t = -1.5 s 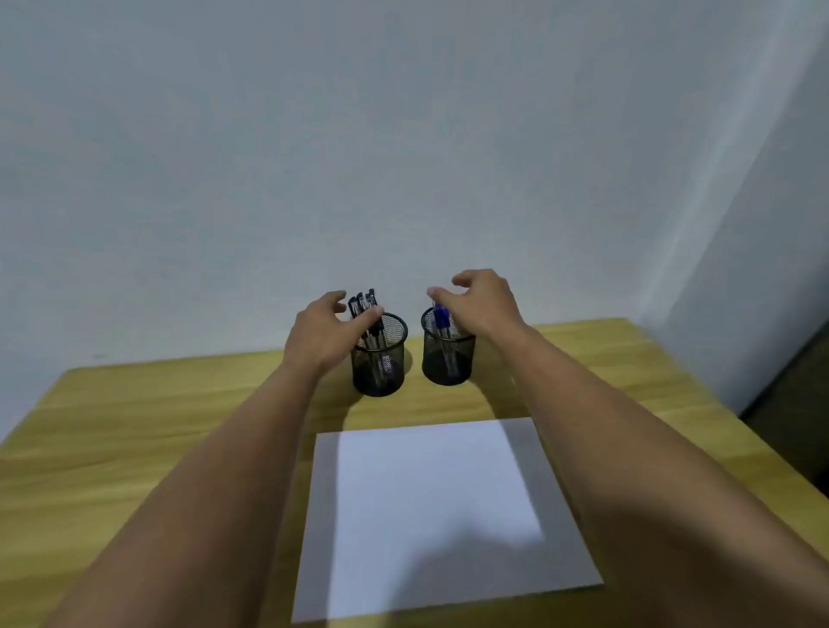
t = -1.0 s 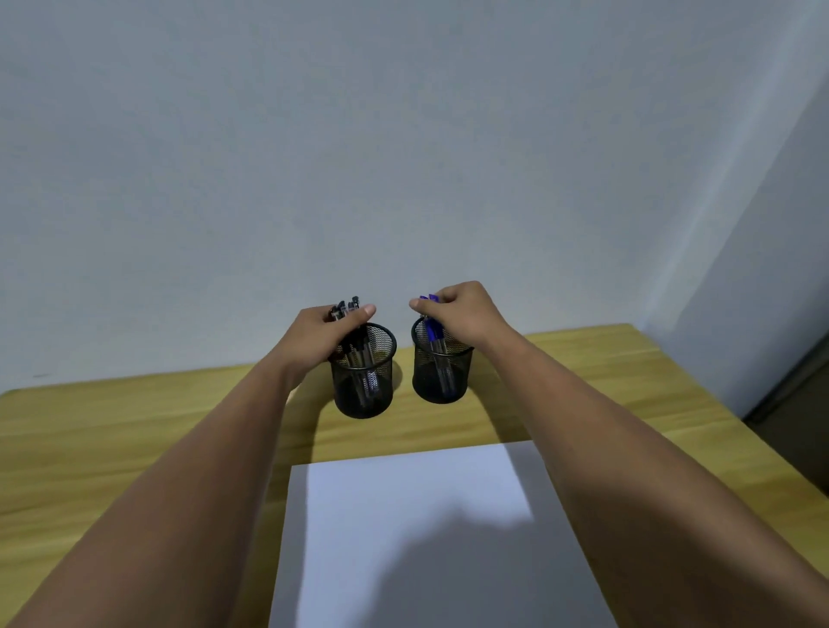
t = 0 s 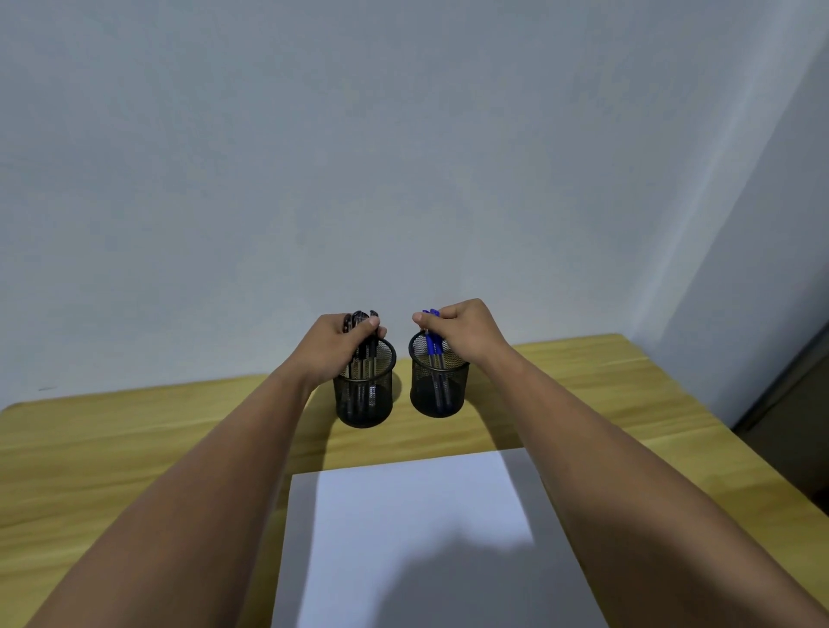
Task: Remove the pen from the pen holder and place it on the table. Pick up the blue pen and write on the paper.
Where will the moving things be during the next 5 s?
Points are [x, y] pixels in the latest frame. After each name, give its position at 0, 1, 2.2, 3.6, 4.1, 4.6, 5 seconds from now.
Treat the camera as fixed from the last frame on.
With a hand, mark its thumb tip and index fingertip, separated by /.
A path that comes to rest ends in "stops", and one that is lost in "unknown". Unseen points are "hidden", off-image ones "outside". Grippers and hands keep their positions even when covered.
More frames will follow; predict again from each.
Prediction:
bunch of black pens: [361, 359] [215, 341] [129, 582] hidden outside stops
blue pen: [439, 357] [375, 294] [244, 497] [399, 408] [532, 343] [428, 485] [461, 491]
blue pen: [433, 359] [362, 297] [223, 515] stops
black pen: [372, 359] [266, 324] [210, 506] stops
blue pen cap: hidden hidden hidden [341, 452] [264, 469] [285, 464] [282, 470]
left hand: [377, 316]/[384, 335] [251, 244]/[268, 277] [201, 498]/[166, 496] [351, 455]/[329, 502] [260, 483]/[259, 509] [271, 469]/[266, 466] [325, 517]/[323, 498]
right hand: [414, 315]/[428, 340] [356, 214]/[372, 251] [238, 466]/[253, 447] [367, 393]/[354, 426] [504, 333]/[490, 358] [423, 490]/[419, 475] [450, 498]/[446, 479]

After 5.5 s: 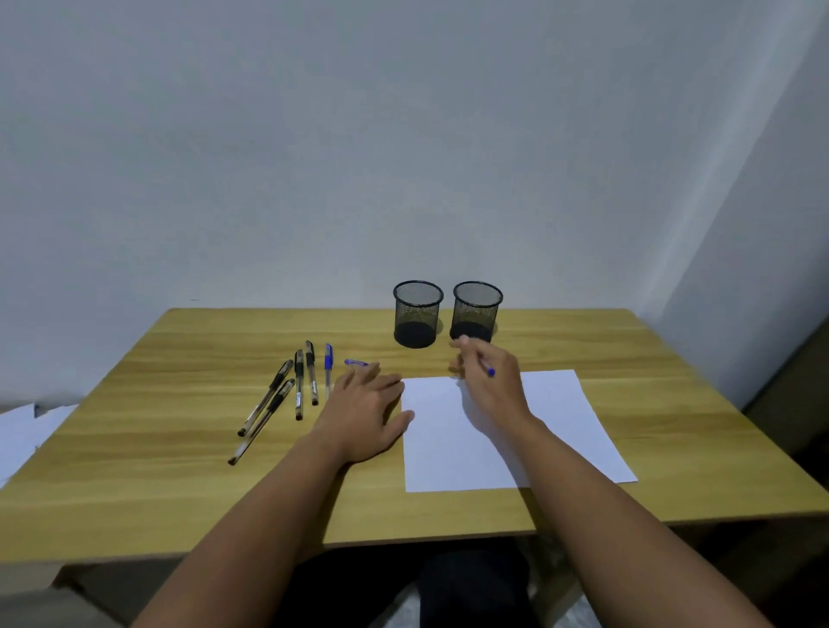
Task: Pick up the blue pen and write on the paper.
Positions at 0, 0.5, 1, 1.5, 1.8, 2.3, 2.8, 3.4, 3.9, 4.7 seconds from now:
blue pen: [479, 359] [455, 353] [444, 361] [437, 365] [434, 366] [434, 366] [445, 362] stops
right hand: [465, 342]/[455, 359] [436, 344]/[429, 362] [416, 342]/[422, 371] [410, 357]/[421, 379] [406, 358]/[418, 381] [410, 360]/[421, 382] [409, 343]/[420, 373] [409, 363]/[422, 382] [418, 360]/[427, 379] [422, 361]/[435, 379]

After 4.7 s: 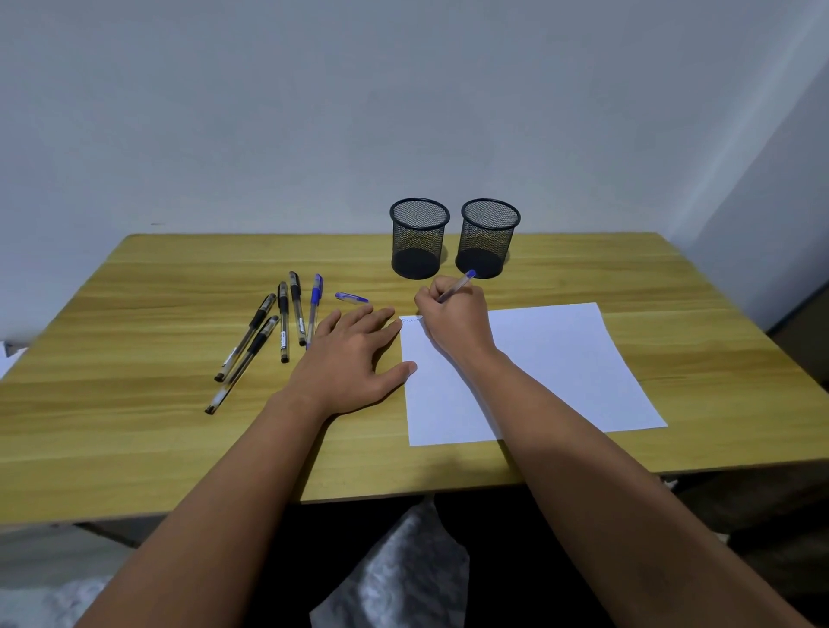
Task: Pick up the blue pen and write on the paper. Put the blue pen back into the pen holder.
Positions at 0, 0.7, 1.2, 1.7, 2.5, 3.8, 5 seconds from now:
blue pen: [447, 294] [476, 259] [453, 272] [436, 282] [466, 280] [502, 167] [486, 236]
blue pen cap: [351, 298] [358, 303] [362, 306] [370, 274] [425, 268] [494, 130] hidden
left hand: [411, 362]/[400, 317] [380, 311]/[376, 290] [351, 303]/[353, 302] [349, 276]/[358, 273] [406, 259]/[419, 264] [510, 239]/[465, 221] [316, 274]/[313, 258]
right hand: [424, 294]/[439, 314] [469, 228]/[450, 253] [457, 267]/[447, 271] [434, 286]/[433, 280] [460, 289]/[462, 284] [494, 160]/[490, 184] [358, 260]/[360, 266]

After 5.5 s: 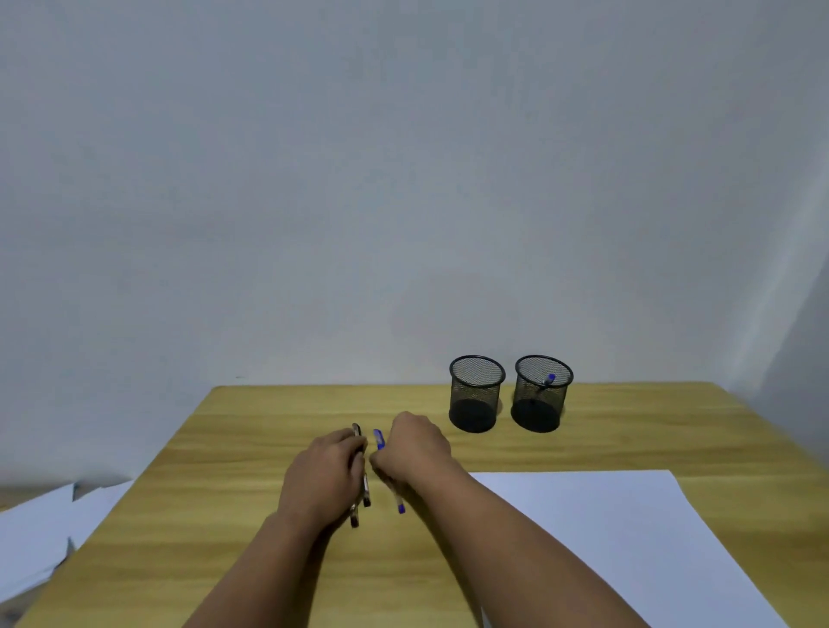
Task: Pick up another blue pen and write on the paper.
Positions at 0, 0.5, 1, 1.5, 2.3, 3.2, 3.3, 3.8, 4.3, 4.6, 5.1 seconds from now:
blue pen: [390, 471] [445, 421] [526, 366] [633, 365] [545, 481] [530, 455] stops
blue pen cap: hidden hidden [517, 394] [435, 451] [424, 458] stops
left hand: [360, 452]/[367, 441] [410, 433]/[417, 416] [522, 403]/[518, 432] [435, 457]/[432, 460] [486, 524]/[473, 479] [482, 528]/[465, 477] [484, 530]/[467, 477] [489, 535]/[467, 476] stops
right hand: [381, 452]/[395, 443] [439, 417]/[439, 425] [528, 356]/[519, 378] [623, 353]/[613, 368] [528, 484]/[538, 468] [493, 451]/[512, 478] [493, 453]/[510, 479] [482, 457]/[504, 481] [486, 455]/[505, 480] [493, 454]/[508, 480] [499, 453]/[517, 479]

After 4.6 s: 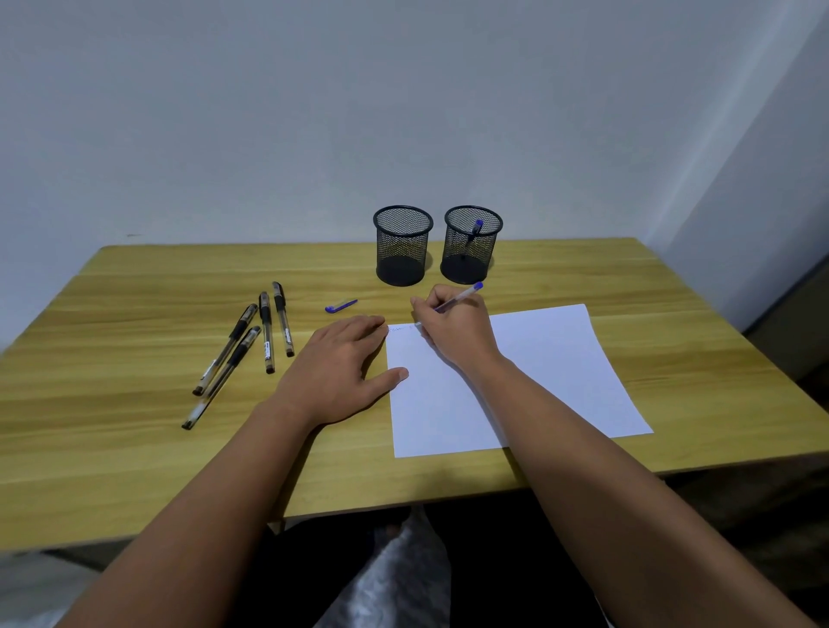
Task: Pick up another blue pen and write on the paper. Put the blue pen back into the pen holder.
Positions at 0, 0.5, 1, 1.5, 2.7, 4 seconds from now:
blue pen: [449, 304] [448, 302] [449, 302] [452, 302] [479, 292] [471, 273]
left hand: [401, 369]/[386, 324] [401, 368]/[386, 324] [401, 368]/[386, 324] [401, 368]/[386, 323] [402, 368]/[386, 323] [337, 304]/[333, 307]
right hand: [414, 302]/[427, 325] [420, 300]/[436, 323] [424, 301]/[438, 324] [423, 301]/[434, 324] [444, 284]/[452, 310] [467, 266]/[465, 273]

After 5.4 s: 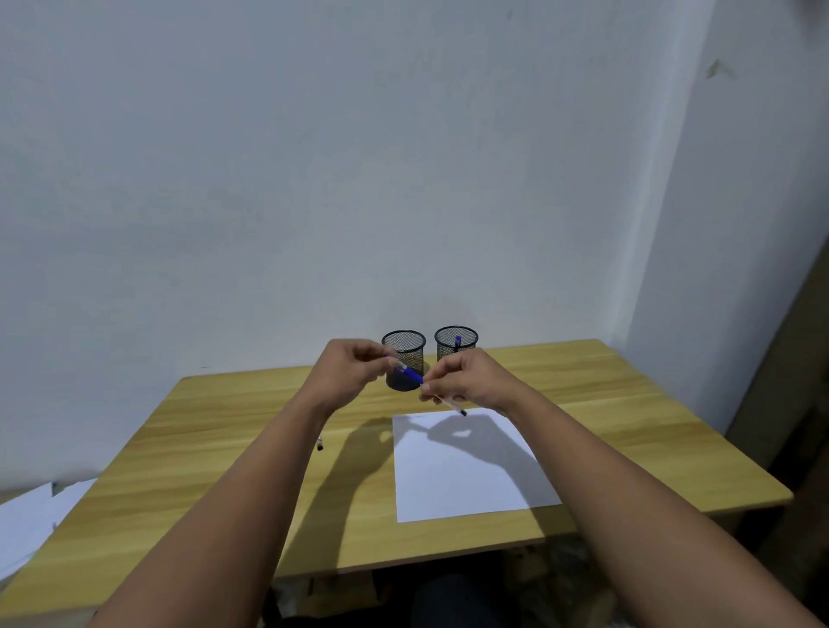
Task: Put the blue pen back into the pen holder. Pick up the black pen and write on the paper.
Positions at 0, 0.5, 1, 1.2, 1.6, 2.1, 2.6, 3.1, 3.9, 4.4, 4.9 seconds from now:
blue pen: [431, 388] [484, 292] [468, 334] [464, 342] stops
black pen: [317, 410] [317, 410] [317, 410] [317, 410] [317, 410] [312, 422] [342, 396] [406, 346] [523, 357] [471, 380] [455, 402]
blue pen cap: [402, 368] [497, 272] hidden hidden hidden hidden hidden hidden hidden hidden hidden
left hand: [394, 364]/[396, 360] [457, 347]/[439, 313] [466, 355]/[442, 343] [462, 352]/[433, 334] [351, 373]/[341, 360] [303, 419]/[296, 413] [305, 402]/[297, 385] [379, 370]/[381, 367] [359, 416]/[360, 417] [409, 447]/[395, 415] [403, 452]/[395, 419]
right hand: [426, 392]/[427, 390] [478, 300]/[482, 296] [459, 327]/[458, 321] [465, 315]/[466, 307] [401, 330]/[396, 334] [306, 426]/[321, 427] [346, 397]/[354, 407] [403, 335]/[394, 349] [504, 351]/[501, 365] [448, 369]/[446, 387] [426, 388]/[436, 411]

